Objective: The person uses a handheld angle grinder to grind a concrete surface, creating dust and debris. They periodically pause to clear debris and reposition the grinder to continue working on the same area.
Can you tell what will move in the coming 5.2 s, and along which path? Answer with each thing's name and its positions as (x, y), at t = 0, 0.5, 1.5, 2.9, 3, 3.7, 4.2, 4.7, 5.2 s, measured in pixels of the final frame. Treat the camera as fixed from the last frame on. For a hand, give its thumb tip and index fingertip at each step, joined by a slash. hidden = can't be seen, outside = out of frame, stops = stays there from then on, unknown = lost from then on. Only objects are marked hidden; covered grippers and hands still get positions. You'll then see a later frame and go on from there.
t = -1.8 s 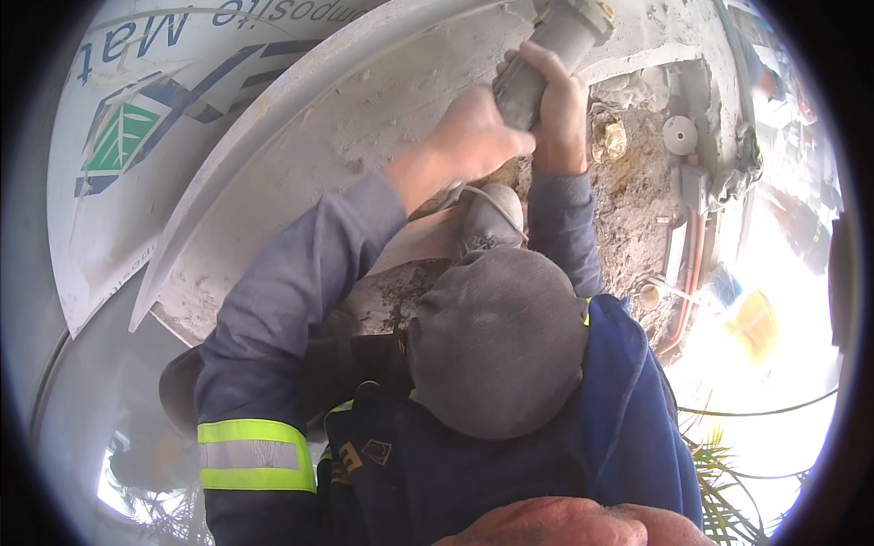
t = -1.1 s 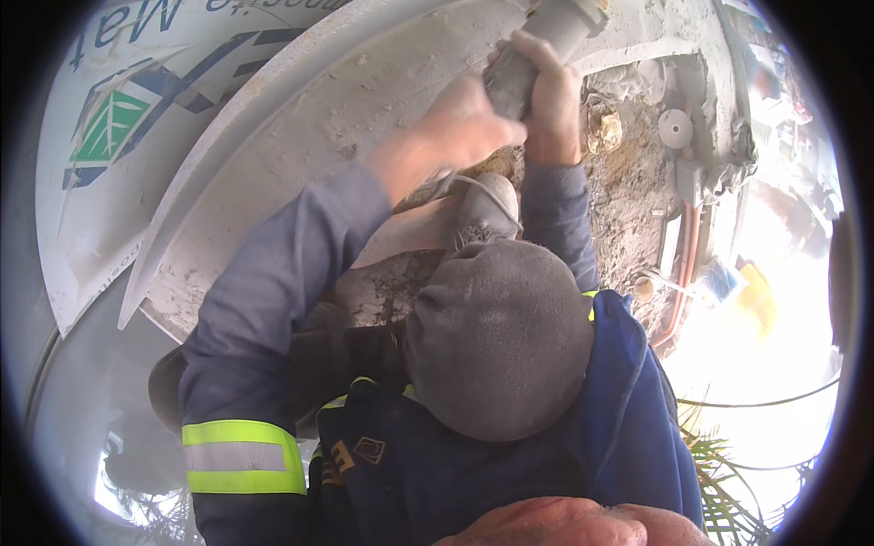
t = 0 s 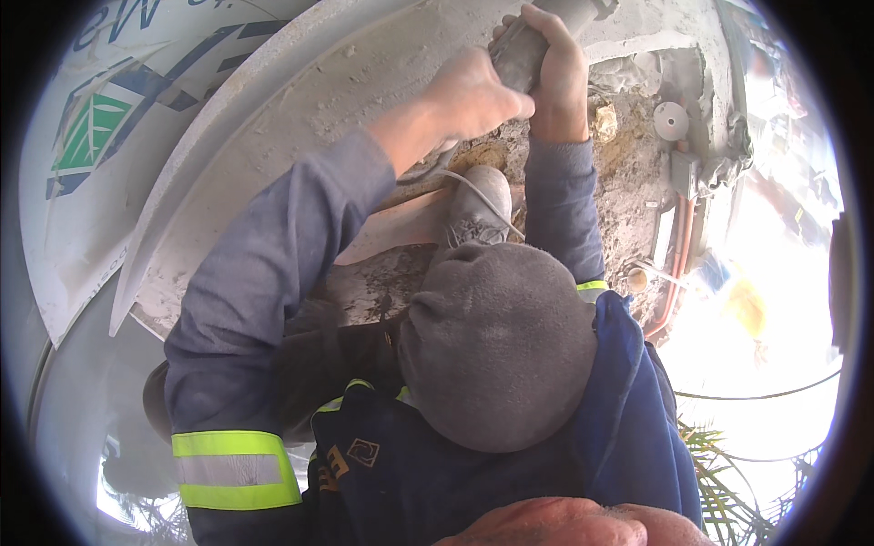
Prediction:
gray angle grinder: (549, 25) (528, 43) (537, 30) (530, 38) (521, 50) (536, 37) (530, 41) (503, 64) (504, 62)
left hand: (518, 113)/(512, 114) (495, 139)/(491, 134) (502, 127)/(503, 118) (501, 134)/(495, 123) (493, 147)/(491, 130) (502, 130)/(502, 118) (499, 135)/(495, 128) (474, 160)/(472, 134) (480, 166)/(478, 141)
right hand: (530, 13)/(513, 14) (502, 39)/(486, 43) (513, 23)/(500, 26) (509, 33)/(496, 34) (494, 47)/(484, 48) (516, 32)/(500, 34) (507, 32)/(493, 36) (471, 68)/(468, 68) (477, 65)/(464, 67)

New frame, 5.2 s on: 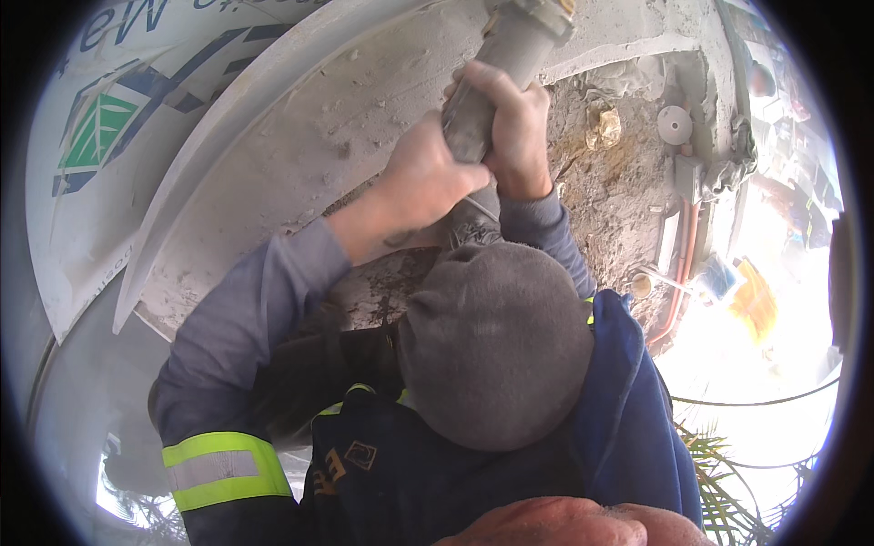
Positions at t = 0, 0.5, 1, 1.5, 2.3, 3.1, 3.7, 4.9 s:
gray angle grinder: (504, 64) (524, 37) (509, 61) (493, 76) (480, 52) (512, 38) (504, 51) (478, 82)
left hand: (481, 169)/(479, 144) (499, 138)/(494, 129) (485, 161)/(479, 139) (474, 184)/(457, 141) (458, 157)/(462, 129) (485, 131)/(481, 121) (486, 154)/(477, 145) (471, 181)/(463, 162)
right hand: (476, 67)/(464, 69) (502, 32)/(487, 37) (481, 59)/(475, 63) (456, 82)/(444, 86) (437, 70)/(446, 62) (476, 45)/(476, 47) (470, 61)/(465, 65) (447, 99)/(437, 101)

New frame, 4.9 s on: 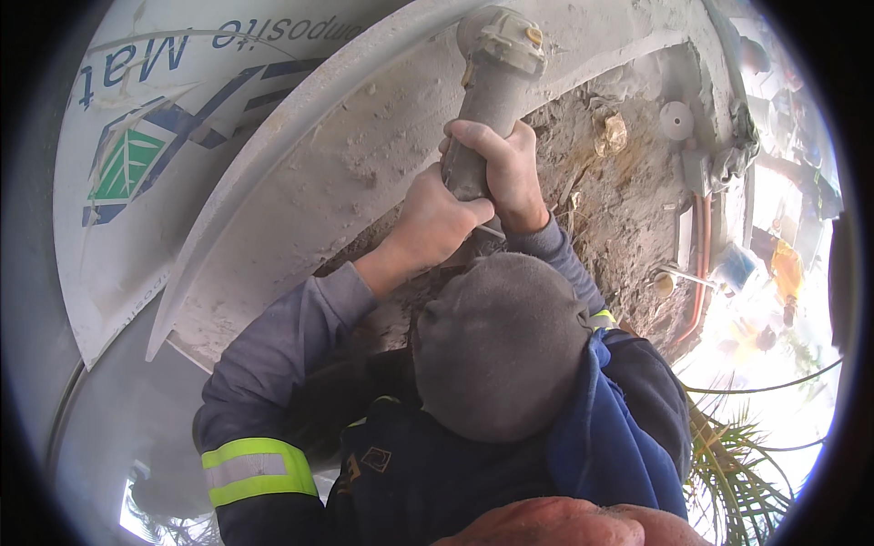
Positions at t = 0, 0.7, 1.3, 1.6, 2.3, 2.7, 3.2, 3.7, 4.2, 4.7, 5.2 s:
gray angle grinder: (488, 106) (455, 80) (449, 73) (463, 53) (461, 50) (462, 57) (453, 81) (490, 79) (476, 118) (481, 101) (489, 95)
left hand: (491, 200)/(481, 182) (445, 205)/(438, 188) (445, 159)/(421, 158) (451, 148)/(418, 129) (471, 154)/(448, 138) (476, 153)/(460, 137) (481, 164)/(470, 150) (491, 178)/(485, 164) (489, 215)/(477, 194) (488, 202)/(482, 187) (497, 194)/(487, 179)
right hand: (462, 125)/(453, 127) (428, 112)/(432, 122) (425, 111)/(436, 106) (439, 87)/(446, 87) (427, 93)/(438, 88) (426, 99)/(437, 94) (418, 127)/(431, 117) (460, 104)/(460, 95) (448, 150)/(448, 135) (454, 130)/(453, 120) (458, 122)/(458, 117)

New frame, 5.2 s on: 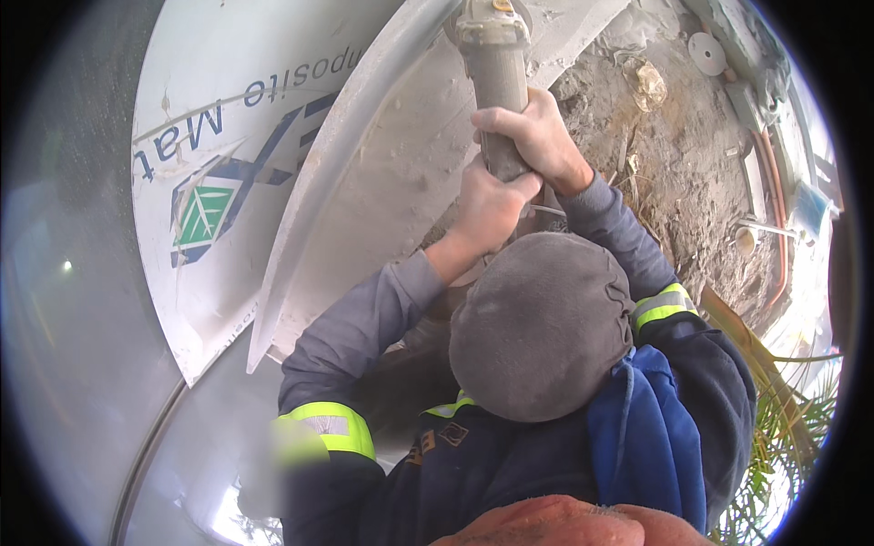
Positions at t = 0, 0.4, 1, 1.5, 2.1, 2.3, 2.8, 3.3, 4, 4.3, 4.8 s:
gray angle grinder: (500, 82) (484, 120) (495, 89) (501, 76) (494, 109) (488, 119) (485, 122) (502, 76) (481, 126) (475, 131) (467, 143)
left hand: (537, 175)/(527, 162) (525, 205)/(510, 182) (537, 179)/(529, 166) (542, 165)/(531, 150) (541, 197)/(519, 172) (537, 212)/(511, 181) (533, 212)/(508, 179) (542, 169)/(523, 149) (529, 214)/(502, 183) (526, 220)/(502, 186) (526, 230)/(496, 200)
right hand: (477, 116)/(480, 111) (469, 156)/(467, 130) (478, 126)/(477, 120) (486, 110)/(483, 101) (481, 150)/(476, 131) (476, 166)/(472, 146) (474, 168)/(470, 147) (486, 112)/(485, 109) (467, 171)/(467, 161) (462, 179)/(462, 163) (455, 191)/(456, 171)

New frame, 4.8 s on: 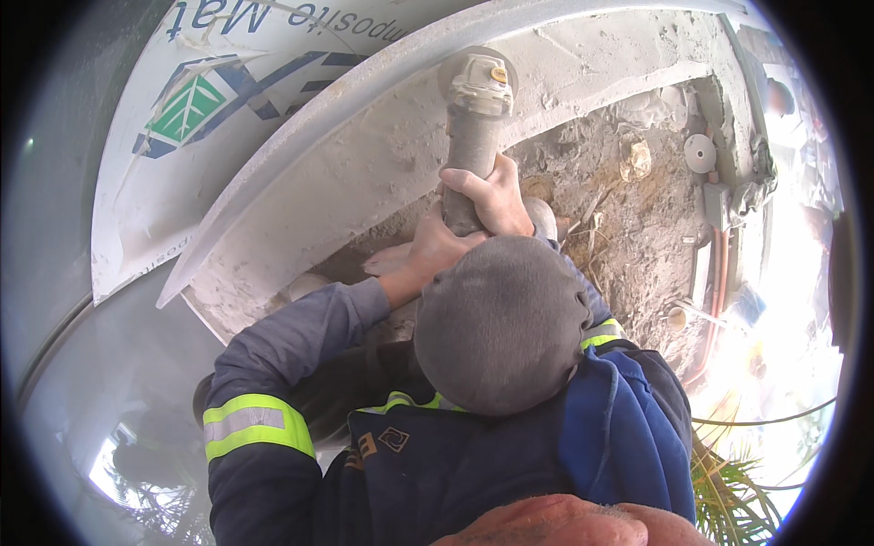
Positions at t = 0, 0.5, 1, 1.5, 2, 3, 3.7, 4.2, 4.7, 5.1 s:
gray angle grinder: (472, 141) (464, 146) (456, 151) (448, 154) (441, 160) (445, 154) (493, 129) (516, 112) (532, 95) (501, 125)
left hand: (497, 236)/(473, 203) (490, 240)/(466, 211) (488, 247)/(459, 217) (487, 255)/(456, 224) (485, 262)/(456, 232) (481, 261)/(460, 233) (501, 223)/(487, 197) (516, 203)/(507, 188) (533, 179)/(525, 169) (504, 213)/(494, 186)
right hand: (449, 176)/(451, 162) (438, 181)/(443, 166) (430, 189)/(436, 171) (424, 195)/(429, 172) (418, 203)/(423, 179) (422, 198)/(428, 175) (468, 159)/(468, 153) (494, 136)/(490, 136) (515, 109)/(507, 113) (478, 150)/(476, 147)

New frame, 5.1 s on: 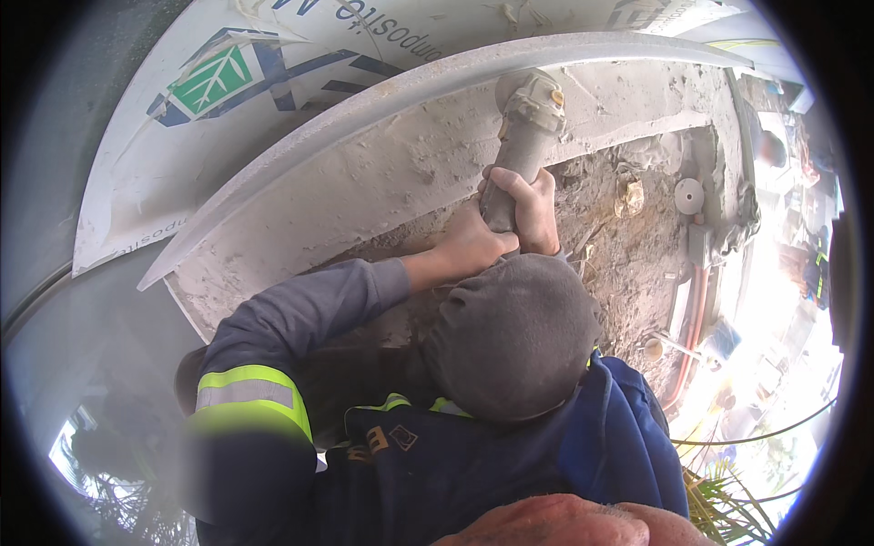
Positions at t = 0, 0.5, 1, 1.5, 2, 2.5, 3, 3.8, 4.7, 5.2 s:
gray angle grinder: (520, 152) (538, 139) (533, 134) (510, 153) (526, 144) (543, 129) (505, 157) (538, 142) (504, 157) (526, 143)
left hand: (512, 235)/(503, 208) (527, 223)/(517, 210) (518, 216)/(509, 205) (505, 245)/(489, 214) (517, 230)/(507, 211) (531, 208)/(521, 202) (500, 245)/(486, 213) (525, 227)/(513, 213) (505, 246)/(489, 214) (517, 230)/(501, 208)
right hand: (500, 172)/(495, 169) (519, 156)/(510, 159) (509, 148)/(501, 150) (486, 179)/(483, 178) (504, 163)/(497, 166) (524, 139)/(515, 142) (480, 179)/(478, 177) (517, 156)/(508, 158) (481, 180)/(477, 178) (505, 160)/(496, 163)

